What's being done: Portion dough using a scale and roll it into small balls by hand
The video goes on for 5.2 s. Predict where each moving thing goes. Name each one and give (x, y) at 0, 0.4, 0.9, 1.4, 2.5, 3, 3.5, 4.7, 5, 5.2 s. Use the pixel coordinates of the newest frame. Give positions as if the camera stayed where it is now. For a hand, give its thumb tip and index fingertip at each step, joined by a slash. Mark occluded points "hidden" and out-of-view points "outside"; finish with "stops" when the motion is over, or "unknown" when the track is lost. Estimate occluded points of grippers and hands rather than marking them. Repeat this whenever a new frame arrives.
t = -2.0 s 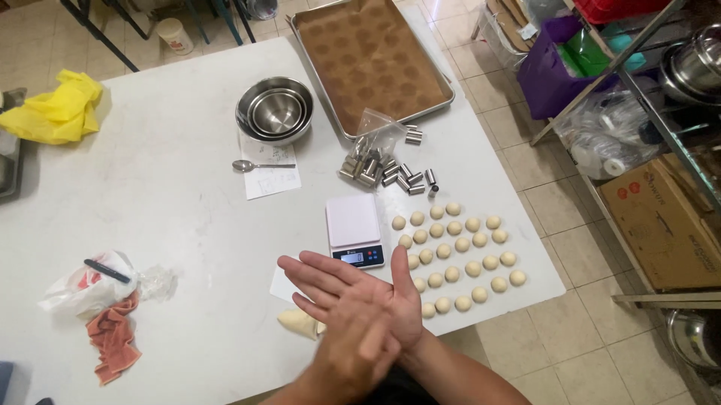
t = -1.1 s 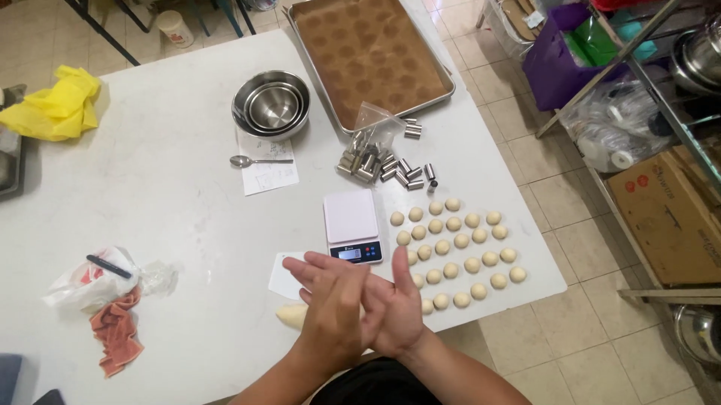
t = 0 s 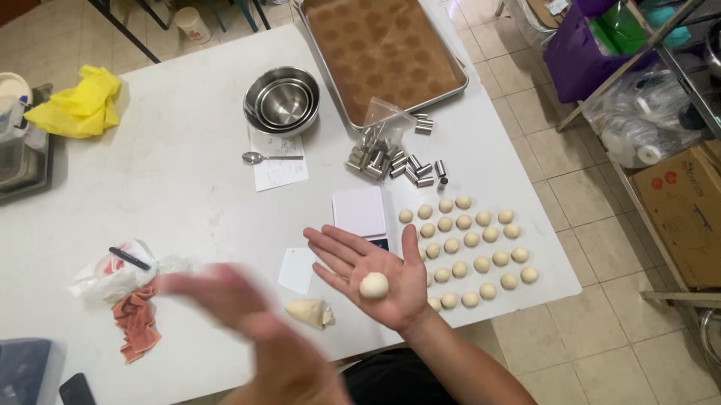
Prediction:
small dough ball: (374, 286) (395, 287) (419, 288) (442, 289) (485, 203) stops
left hand: outside/(272, 282) (374, 334)/(380, 311) (372, 331)/(372, 326) (466, 320)/(477, 285) (423, 263)/(423, 253) (435, 255)/(428, 232) (428, 309)/(430, 298) (406, 361)/(410, 358) (408, 352)/(406, 353) (399, 324)/(400, 322)
right hand: (425, 264)/(354, 235) (384, 246)/(293, 268) (381, 274)/(287, 280) (497, 240)/(418, 231) (446, 261)/(443, 247) (434, 261)/(430, 231) (456, 234)/(374, 222) (408, 272)/(314, 272) (421, 263)/(320, 267) (423, 268)/(326, 268)

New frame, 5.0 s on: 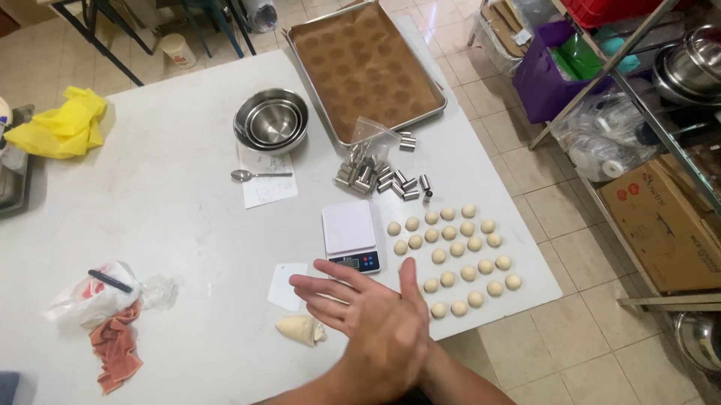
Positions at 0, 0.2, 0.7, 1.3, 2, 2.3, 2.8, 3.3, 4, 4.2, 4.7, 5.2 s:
small dough ball: hidden hidden hidden (434, 303) hidden hidden hidden hidden (461, 285) (430, 293) (418, 264) (418, 264)
white plastic dough scraper: (285, 286) (285, 286) (285, 286) (285, 286) (285, 286) (285, 286) (285, 286) (285, 286) (285, 286) (285, 286) (285, 286) (300, 316)
left hand: (404, 337)/(402, 339) (395, 312)/(395, 311) (420, 324)/(417, 323) (446, 306)/(454, 287) (514, 301)/(505, 296) (514, 291)/(510, 288) (498, 279)/(499, 273) (501, 258)/(468, 257) (481, 296)/(480, 258) (442, 292)/(443, 276) (338, 266)/(326, 261) (295, 317)/(292, 322)
right hand: (412, 254)/(318, 263) (414, 257)/(324, 263) (443, 251)/(350, 251) (464, 252)/(410, 255) (524, 225)/(442, 223) (524, 230)/(433, 227) (501, 231)/(421, 227) (535, 225)/(443, 218) (505, 229)/(437, 230) (469, 266)/(429, 271) (439, 276)/(429, 277) (315, 332)/(315, 321)

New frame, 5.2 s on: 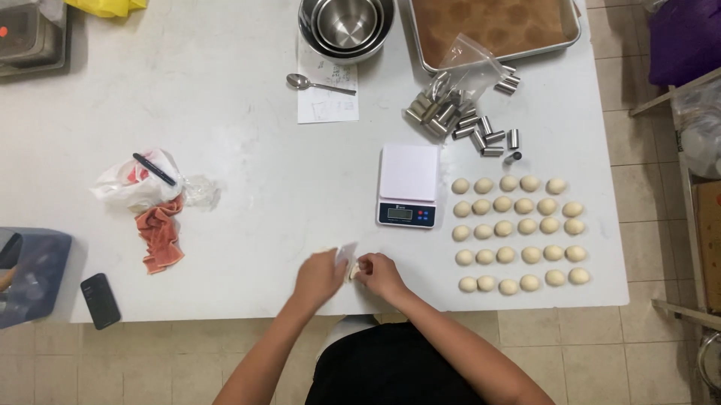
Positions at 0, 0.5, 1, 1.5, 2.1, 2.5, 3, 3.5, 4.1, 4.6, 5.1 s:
small dough portion: hidden (356, 259) (394, 189) (394, 189) (398, 187) (393, 180) (396, 186) (396, 186) (367, 240) (427, 303) hidden
white plastic dough scraper: (345, 253) (344, 250) (312, 287) (306, 283) (387, 214) (410, 191) (332, 249) (330, 270) (320, 265) stops
left hand: (345, 259)/(340, 262) (344, 255)/(341, 258) (307, 282)/(310, 277) (304, 277)/(307, 277) (385, 225)/(381, 220) (407, 200)/(404, 194) (341, 235)/(327, 222) (331, 267)/(311, 265) (373, 247)/(366, 225) (429, 315)/(423, 304) (446, 354)/(445, 331)
right hand: (359, 275)/(360, 262) (350, 267)/(359, 258) (374, 223)/(357, 202) (354, 276)/(349, 268) (405, 201)/(416, 184) (410, 197)/(411, 192) (366, 272)/(367, 269) (381, 253)/(381, 234) (367, 235)/(366, 219) (476, 230)/(370, 218) (501, 268)/(369, 248)

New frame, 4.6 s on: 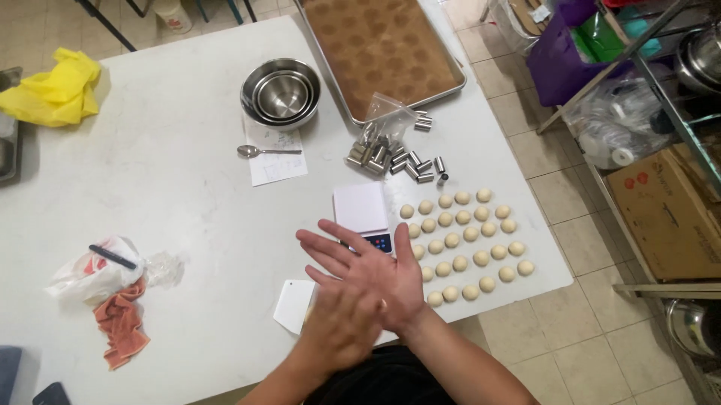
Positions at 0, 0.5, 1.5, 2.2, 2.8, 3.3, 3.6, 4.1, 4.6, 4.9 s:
small dough portion: (381, 304) hidden hidden hidden hidden hidden hidden hidden (363, 309) (403, 309)
left hand: (380, 309)/(373, 300) (400, 338)/(395, 318) (382, 306)/(379, 295) (412, 338)/(417, 325) (404, 340)/(410, 327) (416, 344)/(421, 323) (421, 343)/(422, 335) (397, 336)/(397, 335) (212, 315)/(213, 296) (403, 316)/(411, 288)
right hand: (393, 223)/(311, 234) (411, 243)/(311, 254) (410, 256)/(307, 266) (425, 248)/(318, 258) (439, 242)/(328, 251) (428, 247)/(318, 255) (431, 248)/(323, 258) (411, 254)/(310, 270) (429, 275)/(354, 248) (416, 234)/(326, 243)

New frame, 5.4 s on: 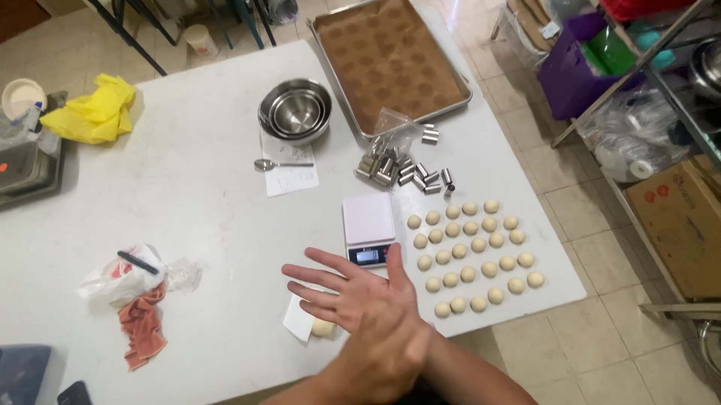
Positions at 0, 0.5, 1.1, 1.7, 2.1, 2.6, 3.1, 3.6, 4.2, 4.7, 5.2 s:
small dough portion: hidden hidden hidden hidden hidden hidden (540, 232) (538, 190) (538, 201) hidden hidden
left hand: (408, 329)/(408, 306) (404, 344)/(405, 327) (286, 317)/(281, 240) (384, 304)/(380, 302) (383, 325)/(383, 313) (431, 326)/(429, 318) (508, 261)/(522, 237) (507, 212)/(514, 197) (508, 207)/(520, 198) (604, 229)/(592, 227) (607, 229)/(613, 219)
right hand: (397, 244)/(310, 252) (403, 250)/(310, 256) (411, 270)/(345, 244) (389, 254)/(305, 263) (397, 252)/(308, 264) (414, 237)/(330, 250) (537, 217)/(474, 210) (514, 231)/(525, 219) (514, 222)/(525, 207) (617, 194)/(555, 167) (635, 176)/(544, 157)

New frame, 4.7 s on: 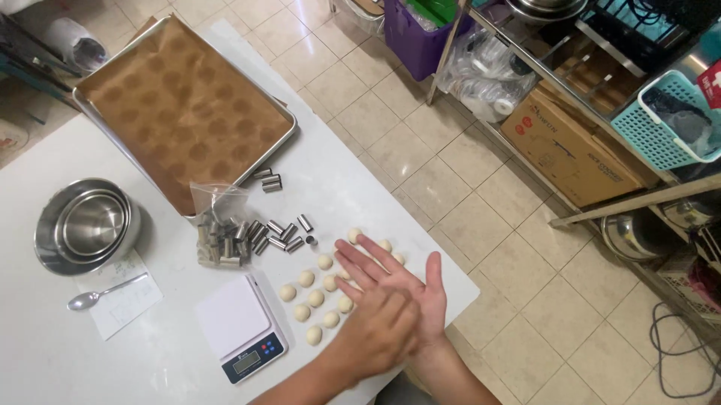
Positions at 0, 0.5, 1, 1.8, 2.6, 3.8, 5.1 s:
small dough portion: hidden hidden hidden (379, 221) (354, 236) (326, 272) (326, 272)
small dough wedge: hidden hidden hidden hidden hidden outside (206, 372)
left hand: (420, 319)/(412, 312) (401, 361)/(406, 338) (375, 389)/(373, 385) (374, 232)/(379, 218) outside outside outside
right hand: (428, 251)/(349, 245) (408, 276)/(301, 281) (377, 291)/(271, 314) (390, 270)/(398, 248) (357, 245)/(354, 226) outside outside

